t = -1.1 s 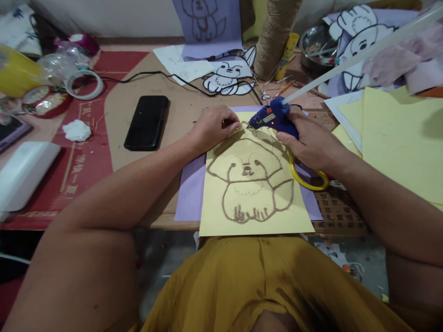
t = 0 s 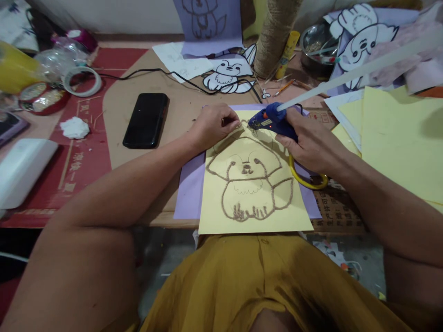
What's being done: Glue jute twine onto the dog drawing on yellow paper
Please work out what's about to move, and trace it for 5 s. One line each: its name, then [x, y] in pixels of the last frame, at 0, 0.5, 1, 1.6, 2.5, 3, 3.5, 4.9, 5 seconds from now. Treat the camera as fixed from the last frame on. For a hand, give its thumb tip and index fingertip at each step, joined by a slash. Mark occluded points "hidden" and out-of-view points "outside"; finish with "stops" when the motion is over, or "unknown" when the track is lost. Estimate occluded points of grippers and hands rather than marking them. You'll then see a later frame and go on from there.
blue hot glue gun: [274, 119] [276, 118] [273, 121] [278, 115] [288, 103] [307, 80] [314, 102] stops
right hand: [272, 137]/[272, 123] [278, 137]/[273, 122] [272, 140]/[271, 126] [280, 137]/[278, 122] [282, 125]/[284, 113] [303, 93]/[308, 94] [322, 109]/[336, 98] [252, 129]/[250, 132] [251, 129]/[250, 132]

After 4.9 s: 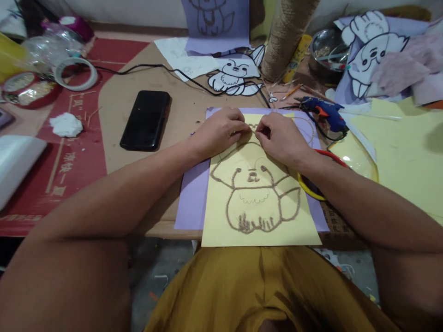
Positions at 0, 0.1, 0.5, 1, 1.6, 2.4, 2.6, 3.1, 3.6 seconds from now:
left hand: [241, 132]/[250, 134] [240, 133]/[249, 134] [242, 134]/[249, 138] [240, 134]/[249, 136] [238, 133]/[250, 133] [233, 132]/[247, 126] [233, 126]/[243, 119] [234, 129]/[246, 126] [239, 129]/[248, 123]
right hand: [259, 134]/[256, 137] [257, 134]/[256, 137] [255, 134]/[256, 137] [258, 134]/[255, 137] [258, 135]/[257, 136] [258, 138]/[248, 126] [261, 136]/[248, 122] [263, 120]/[261, 115] [289, 101]/[286, 108]

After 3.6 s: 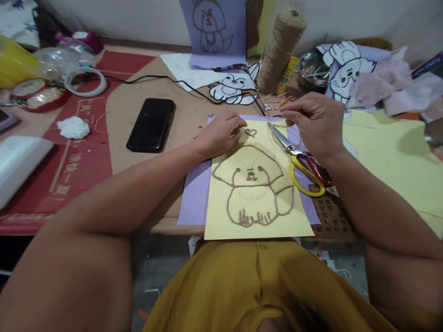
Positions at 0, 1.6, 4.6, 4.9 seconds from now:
white paper with small sketch: hidden [18, 125] [290, 98] [321, 96]
left hand: [237, 134]/[245, 129] [239, 133]/[244, 121] [236, 110]/[233, 125] [220, 101]/[239, 126]
right hand: [281, 110]/[279, 116] [299, 84]/[306, 88] [319, 120]/[309, 94] [331, 111]/[338, 87]

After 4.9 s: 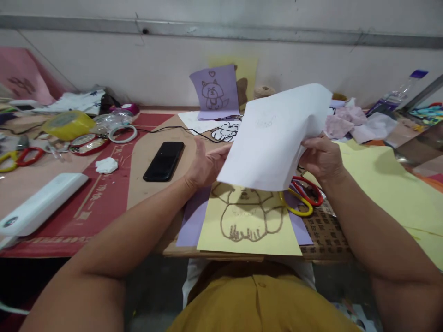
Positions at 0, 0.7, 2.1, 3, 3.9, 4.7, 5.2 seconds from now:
white paper with small sketch: [271, 138] [250, 155] [252, 155] [250, 147] [231, 124] stops
left hand: [216, 143]/[233, 158] [232, 151]/[230, 144] [226, 155]/[224, 139] [224, 152]/[222, 138] [204, 140]/[200, 117] [201, 138]/[197, 120] [201, 138]/[198, 122]
right hand: [297, 144]/[299, 128] [272, 153]/[274, 146] [273, 145]/[274, 143] [290, 132]/[291, 140] [307, 123]/[301, 141] [302, 135]/[301, 141] [301, 140]/[302, 141]

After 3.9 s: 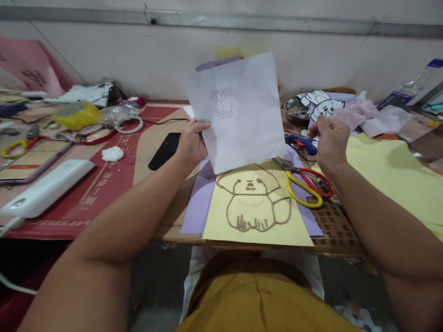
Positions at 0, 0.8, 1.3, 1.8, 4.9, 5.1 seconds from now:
white paper with small sketch: [237, 113] [235, 110] [235, 110] [238, 111] hidden [352, 149]
left hand: [210, 127]/[205, 104] [206, 125]/[203, 108] [207, 125]/[204, 110] [208, 126]/[205, 108] [229, 145]/[233, 143] [231, 146]/[235, 146]
right hand: [318, 110]/[310, 130] [311, 125]/[310, 132] [309, 132]/[310, 133] unknown

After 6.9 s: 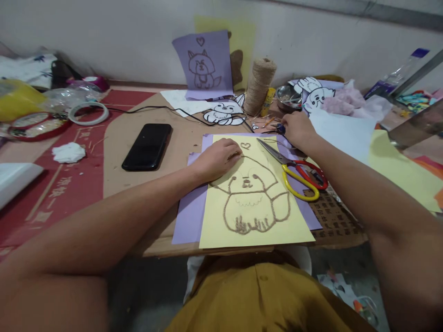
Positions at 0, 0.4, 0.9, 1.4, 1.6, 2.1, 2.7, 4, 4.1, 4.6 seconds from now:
scissors with red and yellow handles: [292, 169] [292, 169] [289, 165] [304, 151] [307, 114] [285, 133] [281, 135] stops
yellow paper with dog drawing: [251, 191] [251, 191] [251, 191] [249, 191] [250, 194] [258, 187] hidden [255, 186] stops
left hand: [239, 156]/[241, 158] [239, 155]/[242, 156] [238, 156]/[242, 155] [226, 142]/[223, 134] [225, 145]/[222, 138] [233, 122]/[227, 124] unknown
right hand: [285, 125]/[280, 125] [278, 130]/[272, 133] [290, 176]/[285, 164] [306, 166]/[298, 144] [287, 140]/[284, 119] [281, 151]/[277, 128] [279, 152]/[273, 127] [282, 150]/[276, 128] [281, 150]/[276, 128] [286, 143]/[275, 127]

